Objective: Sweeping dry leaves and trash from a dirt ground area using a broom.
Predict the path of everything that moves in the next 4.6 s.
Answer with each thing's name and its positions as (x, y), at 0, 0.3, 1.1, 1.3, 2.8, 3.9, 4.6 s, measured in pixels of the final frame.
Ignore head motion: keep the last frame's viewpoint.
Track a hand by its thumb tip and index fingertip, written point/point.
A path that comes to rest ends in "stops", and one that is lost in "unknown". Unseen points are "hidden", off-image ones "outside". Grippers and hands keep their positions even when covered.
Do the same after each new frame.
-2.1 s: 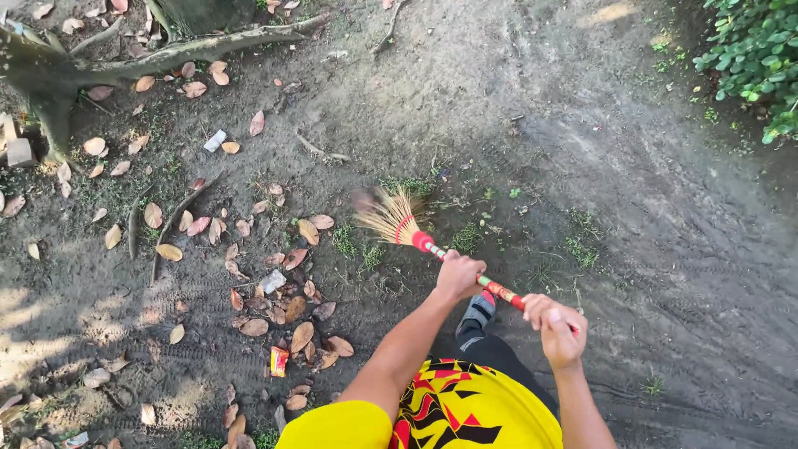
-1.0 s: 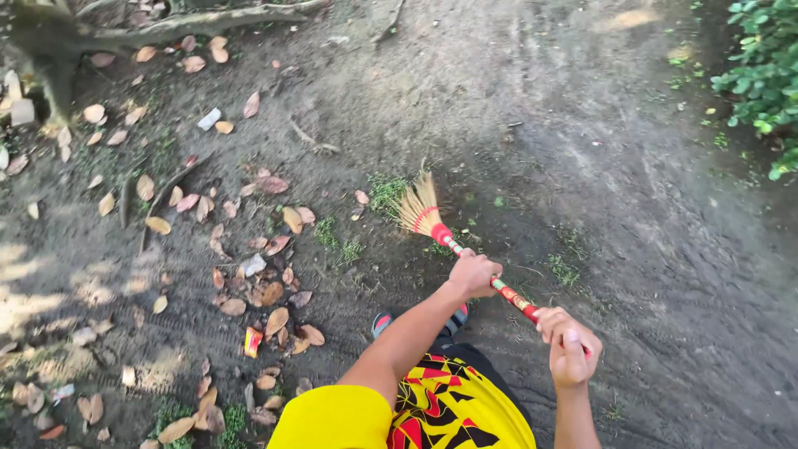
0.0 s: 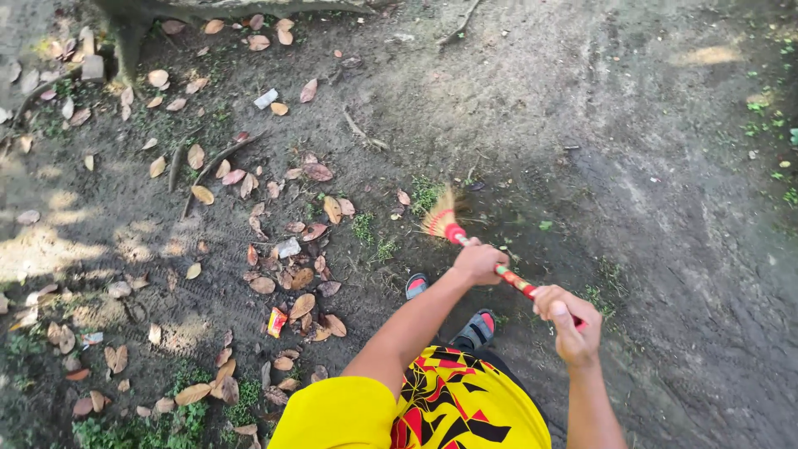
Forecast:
straw broom with red patterned handle: (480, 252) (472, 247) (413, 246) (403, 230) (467, 163) (479, 84) (302, 147)
bunch of dry brown leaves: (299, 243) (299, 243) (299, 243) (285, 237) (286, 217) (286, 217) (251, 210)
left hand: (497, 277)/(499, 273) (507, 278)/(507, 274) (452, 272)/(450, 266) (446, 263)/(444, 257) (496, 212)/(500, 199) (518, 115)/(521, 104) (356, 158)/(352, 155)
right hand: (555, 305)/(547, 319) (594, 320)/(576, 325) (510, 297)/(504, 316) (506, 306)/(500, 325) (447, 222)/(455, 233) (512, 77)/(518, 96) (355, 91)/(367, 115)

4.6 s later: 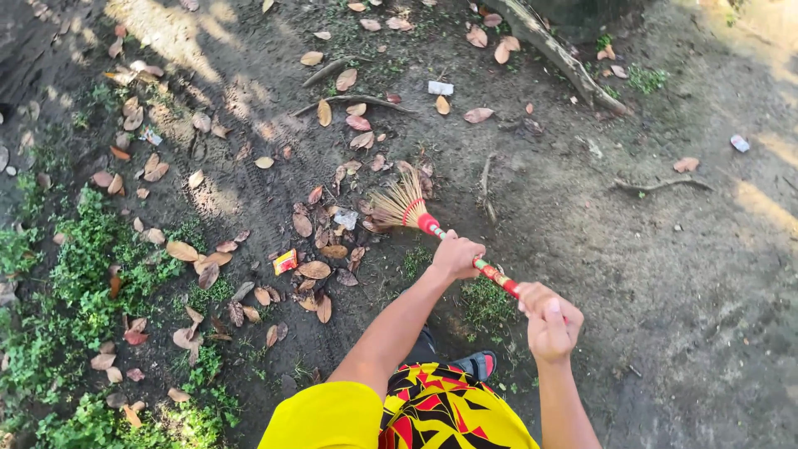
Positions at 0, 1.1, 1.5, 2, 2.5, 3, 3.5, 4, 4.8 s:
straw broom with red patterned handle: (449, 241) (380, 164) (407, 175) (372, 172) (392, 181) (374, 115) (360, 196) (351, 191) (367, 191)
bunch of dry brown leaves: (355, 215) (281, 180) (263, 161) (263, 165) (257, 163) (277, 145) (297, 164) (310, 167) (307, 142)
left hand: (475, 265)/(475, 262) (431, 201)/(429, 193) (443, 205)/(447, 198) (416, 210)/(413, 202) (429, 208)/(431, 202) (430, 146)/(427, 136) (407, 184)/(406, 176) (390, 185)/(385, 177) (408, 172)/(396, 155)
right hand: (553, 303)/(539, 318) (445, 222)/(440, 241) (381, 223)/(396, 239) (432, 224)/(421, 239) (373, 211)/(384, 226) (481, 115)/(469, 136) (442, 87)/(448, 115) (396, 182)/(414, 170) (409, 88)/(431, 102)

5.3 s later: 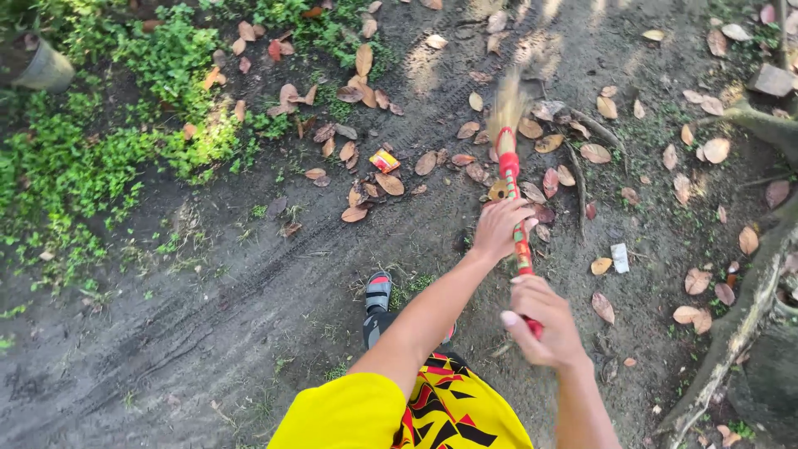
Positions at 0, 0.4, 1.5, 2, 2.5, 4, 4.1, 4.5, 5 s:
straw broom with red patterned handle: (514, 200) (393, 229) (364, 128) (333, 183) (353, 142) (309, 167) (301, 192) (291, 168) (274, 152)
red and yellow snack wrapper: (384, 161) (384, 161) (397, 40) (273, 135) (231, 107) outside (503, 57) stops
bunch of dry brown leaves: (517, 168) (483, 155) (387, 79) (388, 85) (391, 90) (504, 137) stops
left hand: (533, 226)/(530, 216) (434, 243)/(440, 228) (407, 161)/(408, 150) (382, 214)/(392, 200) (404, 171)/(406, 165) (365, 184)/(370, 175) (357, 203)/(360, 198) (341, 192)/(343, 188) (334, 178)/(334, 167)
right hand: (504, 314)/(517, 319) (508, 254)/(503, 278) (323, 206)/(344, 211) (396, 180)/(392, 204) (348, 198)/(363, 213) (389, 145)/(392, 177) (405, 134)/(401, 164) (339, 161)/(339, 183) (347, 141)/(348, 165)

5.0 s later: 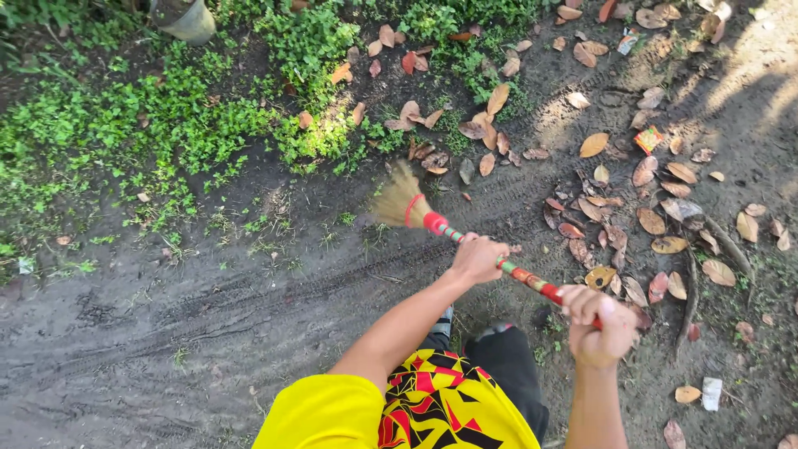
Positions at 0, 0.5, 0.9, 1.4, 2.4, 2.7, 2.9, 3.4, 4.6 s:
straw broom with red patterned handle: (464, 241) (504, 181) (497, 121) (380, 128) (377, 56) (371, 99) (388, 79) (362, 122) (400, 90)
left hand: (498, 268)/(503, 259) (519, 209)/(519, 205) (530, 159)/(544, 145) (415, 162)/(418, 156) (416, 120)/(431, 102) (389, 149)/(396, 143) (411, 137)/(412, 134) (398, 173)/(408, 168) (432, 156)/(446, 144)
right hand: (610, 309)/(591, 326) (482, 251)/(500, 264) (609, 149)/(599, 168) (481, 105)/(483, 129) (373, 91)/(389, 109) (377, 131)/(370, 131) (336, 119)/(344, 130) (417, 124)/(407, 152) (397, 132)/(398, 156)

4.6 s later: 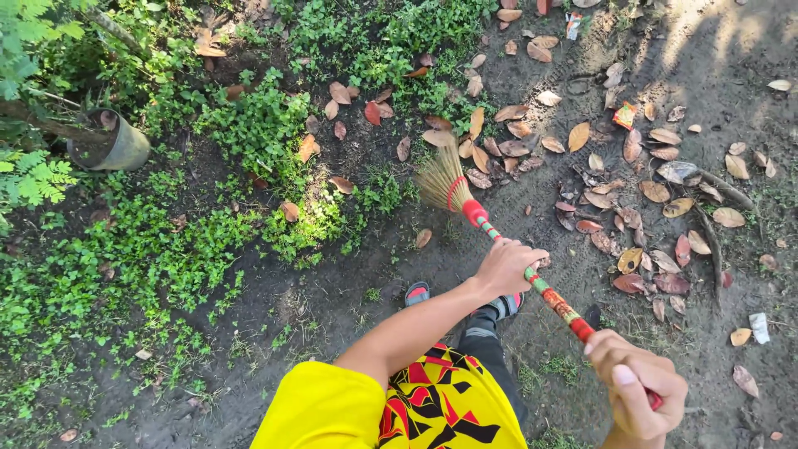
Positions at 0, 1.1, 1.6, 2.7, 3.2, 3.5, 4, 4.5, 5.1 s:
straw broom with red patterned handle: (499, 239) (552, 306) (534, 276) (513, 297) (513, 299) (521, 274) (537, 292) (454, 270) (415, 182)
left hand: (531, 275)/(544, 260) (562, 315)/(566, 311) (553, 301)/(555, 294) (551, 302)/(555, 286) (534, 301)/(541, 281) (556, 280)/(556, 268) (555, 293)/(558, 283) (488, 273)/(488, 264) (463, 202)/(460, 193)
right hand: (620, 372)/(620, 390) (686, 421)/(671, 432) outside outside/(671, 415) (576, 419)/(603, 427) (672, 445)/(665, 443) (605, 429)/(623, 441) (630, 325)/(613, 343) (495, 283)/(504, 292)

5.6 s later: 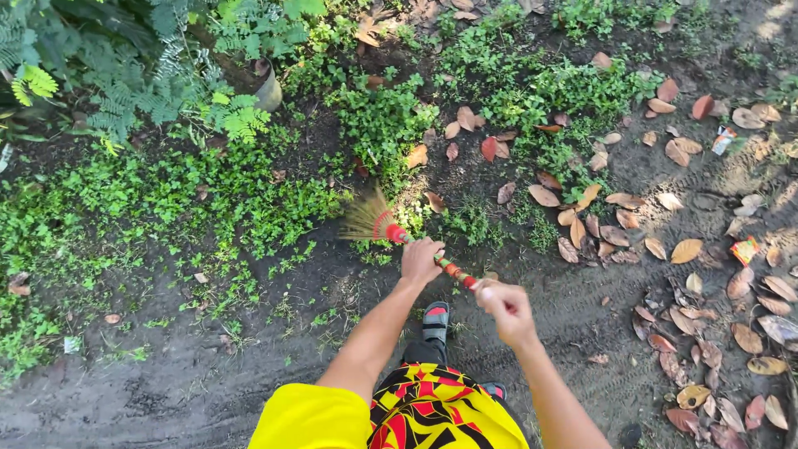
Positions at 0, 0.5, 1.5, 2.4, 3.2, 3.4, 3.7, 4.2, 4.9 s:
straw broom with red patterned handle: (418, 247) (504, 215) (576, 168) (490, 252) (549, 347) (609, 352) (651, 365) (640, 330) (404, 227)
left hand: (442, 260)/(442, 252) (525, 228)/(524, 222) (583, 203)/(576, 192) (498, 279)/(513, 260) (558, 361)/(569, 353) (606, 362)/(610, 353) (655, 372)/(656, 364) (637, 344)/(638, 335) (440, 233)/(439, 229)
right hand: (486, 297)/(488, 308) (471, 324)/(500, 333) (553, 253)/(580, 259) (525, 337)/(540, 354) outside outside outside outside (477, 290)/(491, 303)

